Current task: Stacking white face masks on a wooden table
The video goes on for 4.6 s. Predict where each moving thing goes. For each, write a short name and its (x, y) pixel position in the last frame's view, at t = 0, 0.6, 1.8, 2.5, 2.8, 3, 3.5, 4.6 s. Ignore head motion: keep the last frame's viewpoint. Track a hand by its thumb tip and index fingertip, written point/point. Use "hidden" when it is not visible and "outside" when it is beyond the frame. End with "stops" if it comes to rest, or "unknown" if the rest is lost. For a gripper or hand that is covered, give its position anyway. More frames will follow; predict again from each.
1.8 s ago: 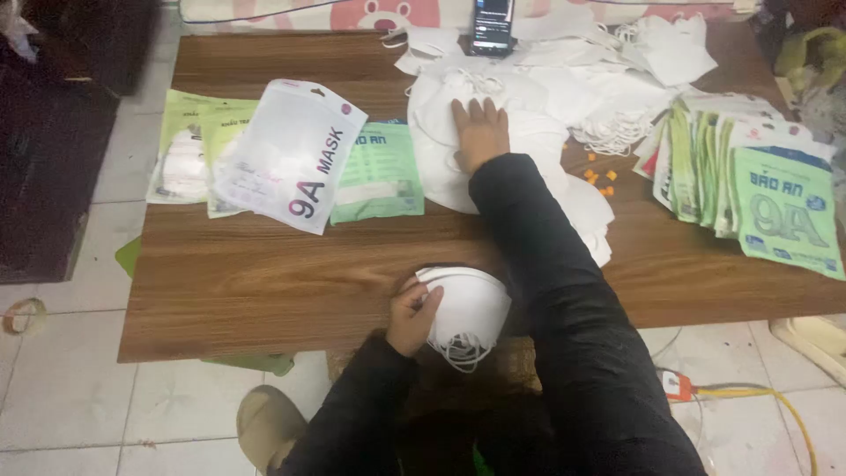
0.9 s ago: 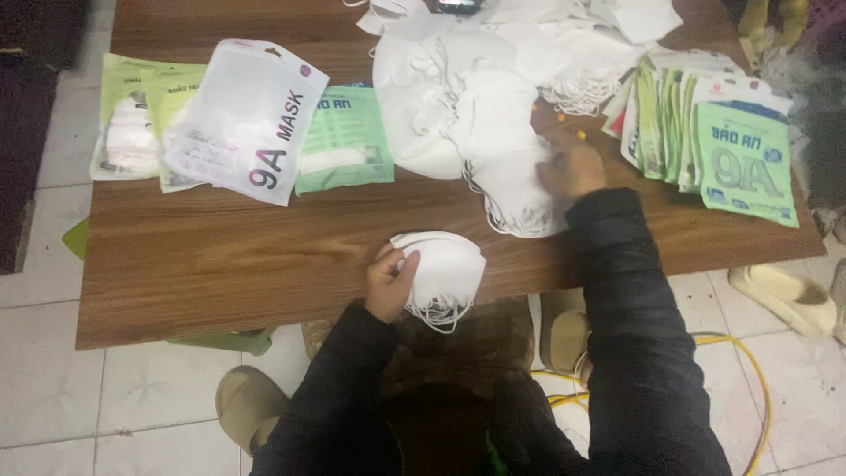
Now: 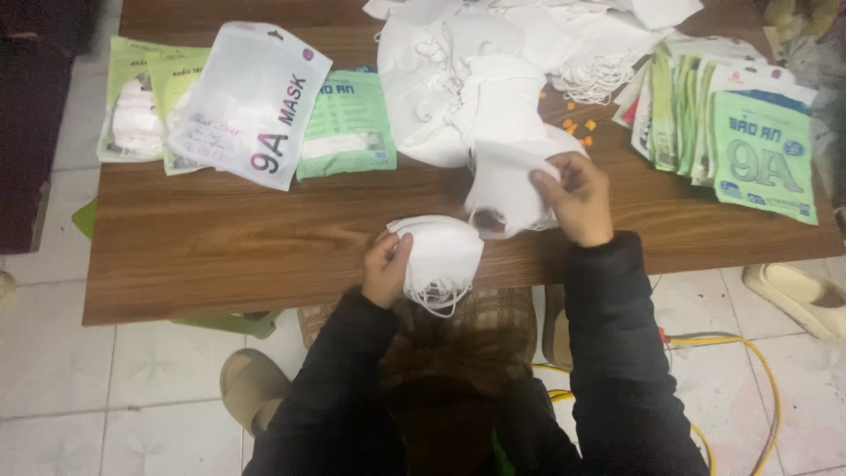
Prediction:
white face mask: (510, 182) (434, 251) hidden hidden hidden hidden hidden hidden
white face mask: hidden (525, 176) (517, 172) (510, 176) (446, 241) (435, 248) (431, 249) hidden
right hand: (528, 175)/(538, 166) (455, 231)/(461, 228) (527, 172)/(539, 140) (533, 160)/(540, 154) (468, 218)/(473, 210) (454, 226)/(461, 220) (444, 233)/(451, 224) (523, 170)/(542, 138)

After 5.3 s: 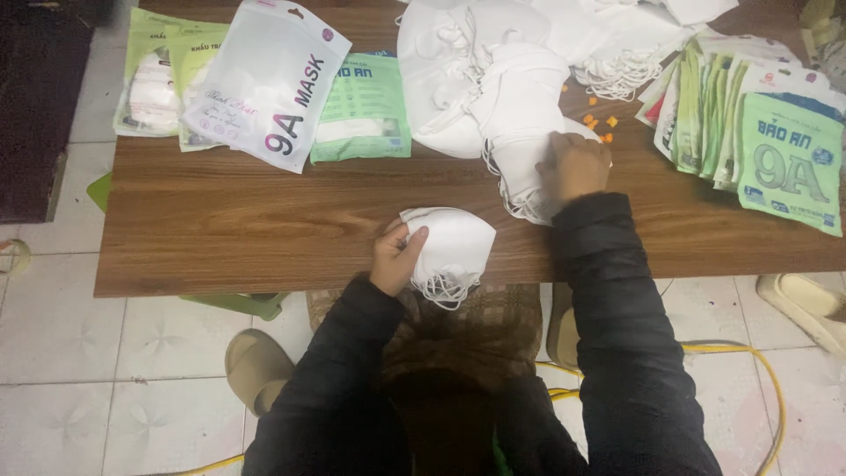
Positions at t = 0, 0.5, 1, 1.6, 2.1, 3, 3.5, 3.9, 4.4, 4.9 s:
white face mask: (531, 164) (532, 164) (488, 217) (451, 241) hidden hidden hidden hidden hidden hidden
white face mask: hidden hidden hidden (547, 164) (532, 162) (515, 182) (446, 239) hidden hidden hidden
white face mask: hidden hidden hidden hidden hidden hidden (438, 116) (437, 103) (434, 33) (425, 41)
right hand: (544, 164)/(551, 138) (546, 158)/(551, 145) (498, 199)/(503, 191) (459, 231)/(465, 221) (542, 167)/(558, 137) (541, 164)/(548, 161) (458, 218)/(465, 211) (440, 124)/(419, 97) (450, 62)/(460, 44) (554, 155)/(593, 124)

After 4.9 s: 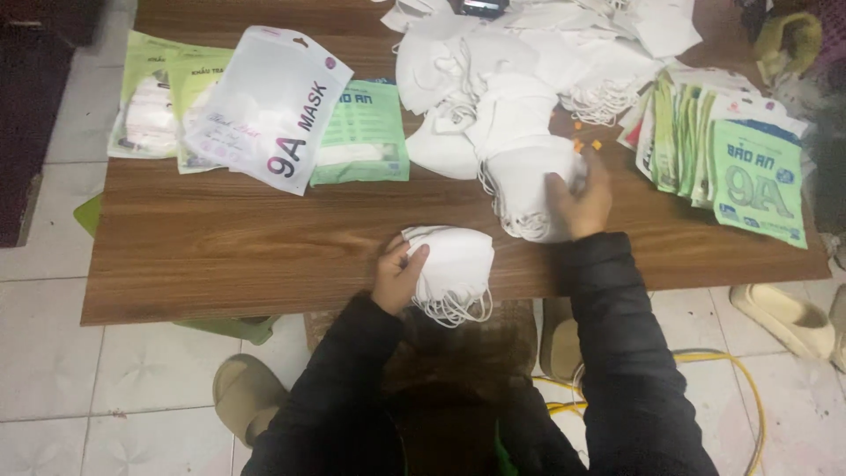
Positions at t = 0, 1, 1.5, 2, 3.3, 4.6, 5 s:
small bunch of white face masks: (444, 148) (465, 118) (529, 162) (541, 175) (541, 175) hidden hidden
white face mask: hidden hidden hidden (522, 162) (462, 257) hidden hidden
white face mask: hidden hidden hidden hidden (544, 161) (526, 155) (526, 156)
right hand: (548, 176)/(584, 147) (481, 136)/(488, 90) (543, 143)/(549, 122) (519, 185)/(539, 138) (473, 240)/(478, 238) (527, 174)/(555, 140) (529, 174)/(556, 146)

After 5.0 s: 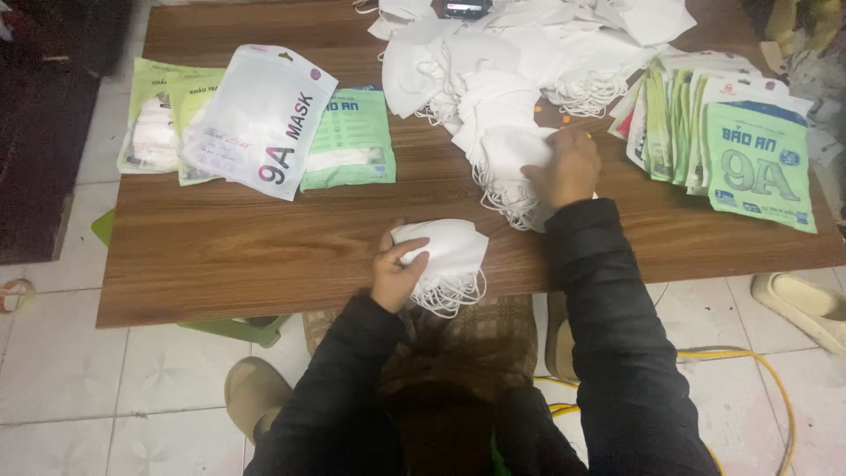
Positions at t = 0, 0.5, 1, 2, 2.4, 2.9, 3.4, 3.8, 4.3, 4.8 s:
stack of white face masks: (446, 257) (443, 249) (451, 242) (436, 244) (521, 154) stops
white face mask: (518, 153) (517, 146) (453, 224) (368, 244) (386, 251) (410, 261) (415, 263) (409, 264) (397, 263) (414, 278)
white face mask: hidden hidden hidden hidden hidden (521, 138) (521, 138) (520, 136) (440, 263) (430, 274)
left hand: (430, 256)/(427, 237) (424, 248)/(424, 232) (418, 210)/(424, 204) (326, 236)/(326, 225) (348, 239)/(349, 228) (374, 243)/(377, 239) (380, 244)/(386, 240) (378, 245)/(383, 241) (388, 243)/(394, 237) (399, 251)/(405, 239)
right hand: (524, 172)/(549, 141) (540, 150)/(555, 135) (465, 219)/(474, 201) (437, 246)/(450, 208) (526, 166)/(553, 115) (537, 143)/(547, 115) (542, 148)/(549, 123) (548, 135)/(549, 124) (447, 244)/(451, 242) (438, 255)/(440, 250)

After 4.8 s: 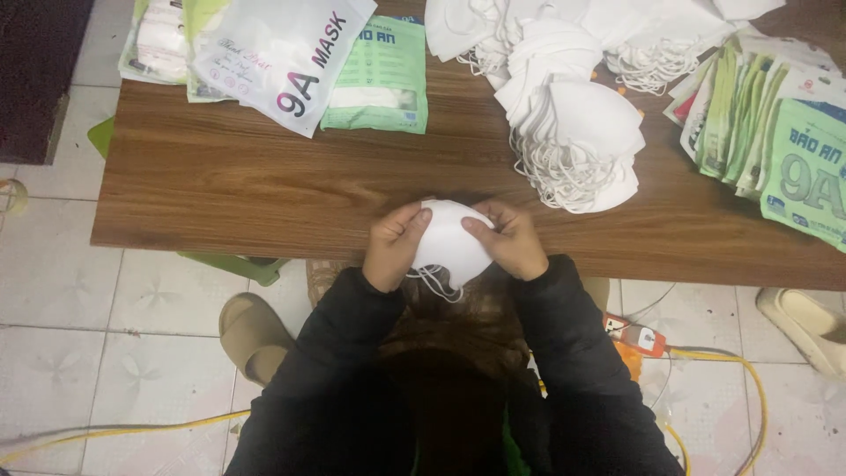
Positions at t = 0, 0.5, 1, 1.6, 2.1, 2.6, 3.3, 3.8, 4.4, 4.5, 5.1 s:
white face mask: (595, 119) (595, 119) (580, 106) (547, 143) (453, 228) (448, 228) hidden hidden hidden hidden hidden
white face mask: hidden hidden hidden hidden (599, 112) (599, 112) (599, 112) (574, 107) (563, 138) (526, 181) (449, 230)
right hand: (465, 221)/(467, 216) (570, 134)/(566, 133) (574, 123)/(610, 84) (574, 132)/(591, 125) (473, 207)/(478, 202) (459, 211)/(464, 206) (568, 137)/(581, 135) (571, 124)/(610, 93) (596, 131)/(609, 118) (553, 164)/(561, 157) (460, 211)/(458, 198)

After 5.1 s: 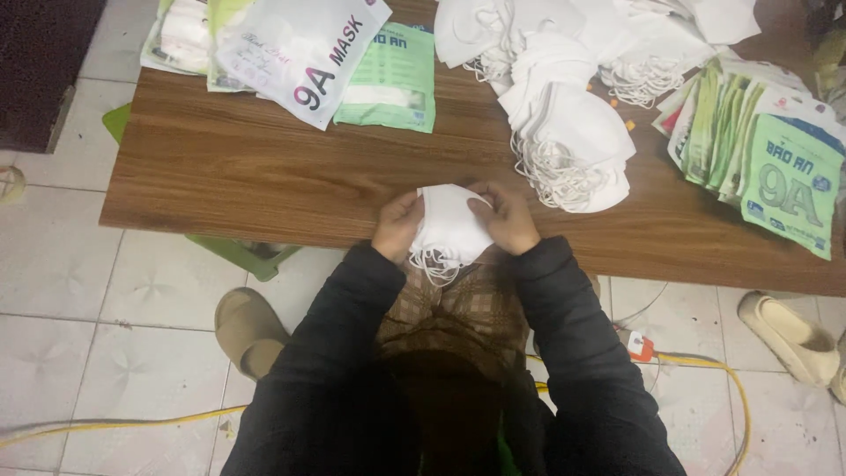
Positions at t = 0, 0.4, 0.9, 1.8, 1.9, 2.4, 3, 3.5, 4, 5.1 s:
right hand: (467, 203)/(465, 191) (468, 200)/(466, 189) (489, 189)/(491, 181) (466, 207)/(466, 200) (472, 204)/(475, 199) (639, 126)/(625, 106) (619, 119)/(616, 120) (623, 118)/(617, 118) (586, 262)/(577, 250) (587, 136)/(622, 112)

